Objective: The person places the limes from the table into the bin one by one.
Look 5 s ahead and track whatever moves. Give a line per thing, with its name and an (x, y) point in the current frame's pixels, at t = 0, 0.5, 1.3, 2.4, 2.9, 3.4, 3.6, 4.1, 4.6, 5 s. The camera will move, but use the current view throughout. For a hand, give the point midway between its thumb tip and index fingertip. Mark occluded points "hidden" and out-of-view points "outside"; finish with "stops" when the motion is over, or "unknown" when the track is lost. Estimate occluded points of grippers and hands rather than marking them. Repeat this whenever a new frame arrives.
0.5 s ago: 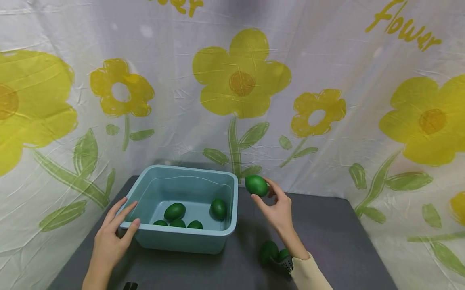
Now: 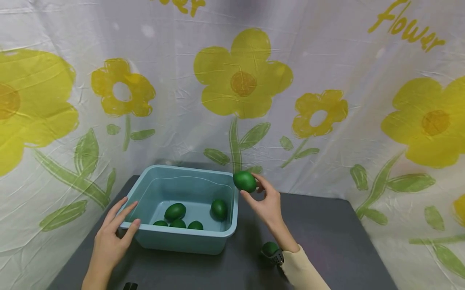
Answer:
green lime: (245, 181) (234, 180) (219, 189) (199, 206) stops
right hand: (242, 182) (232, 181) (216, 188) (219, 186) (230, 183) (247, 190) (252, 195) (265, 209) (272, 229) (271, 241)

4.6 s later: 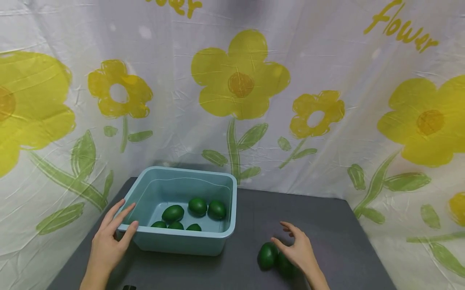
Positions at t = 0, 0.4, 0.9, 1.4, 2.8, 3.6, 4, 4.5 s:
green lime: (286, 265) (286, 265) (281, 259) (288, 260) (297, 249) (300, 223) (293, 215) (288, 205)
right hand: (271, 230) (270, 242) (264, 251) (275, 254) (288, 245) (292, 217) (287, 210) (281, 201)

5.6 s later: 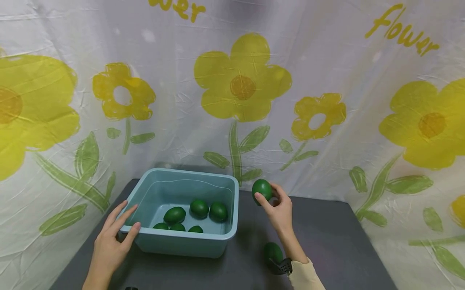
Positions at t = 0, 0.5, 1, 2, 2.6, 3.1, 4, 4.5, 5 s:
green lime: (262, 192) (252, 191) (243, 189) (231, 188) (225, 190) (212, 231) hidden hidden hidden
right hand: (255, 188) (245, 188) (236, 186) (226, 184) (218, 188) (217, 189) (226, 185) (236, 191) (246, 199)

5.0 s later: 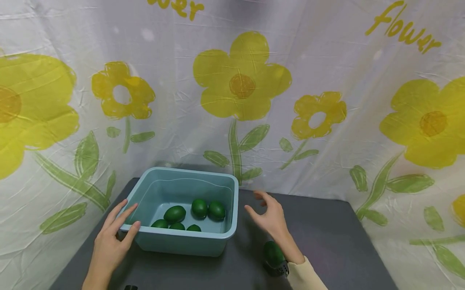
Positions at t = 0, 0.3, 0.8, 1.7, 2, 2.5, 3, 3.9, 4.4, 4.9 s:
green lime: (273, 254) (273, 254) (273, 254) (273, 251) (274, 252) (273, 253) (273, 253) (276, 237) (275, 229) (276, 217)
right hand: (245, 199) (251, 204) (255, 218) (266, 241) (266, 246) (267, 251) (268, 249) (271, 234) (270, 226) (272, 215)

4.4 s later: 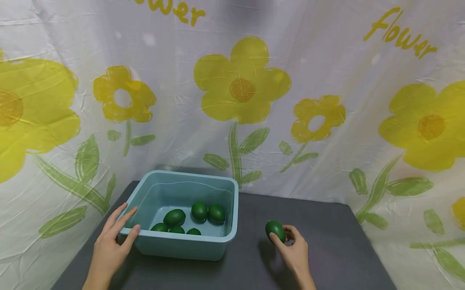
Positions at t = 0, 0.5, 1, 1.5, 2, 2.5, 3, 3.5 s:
green lime: (275, 232) (277, 220) (275, 211) (268, 202) (259, 198) (250, 193) (237, 189) (227, 189)
right hand: (270, 229) (273, 218) (271, 209) (263, 201) (255, 196) (246, 192) (233, 188) (222, 187)

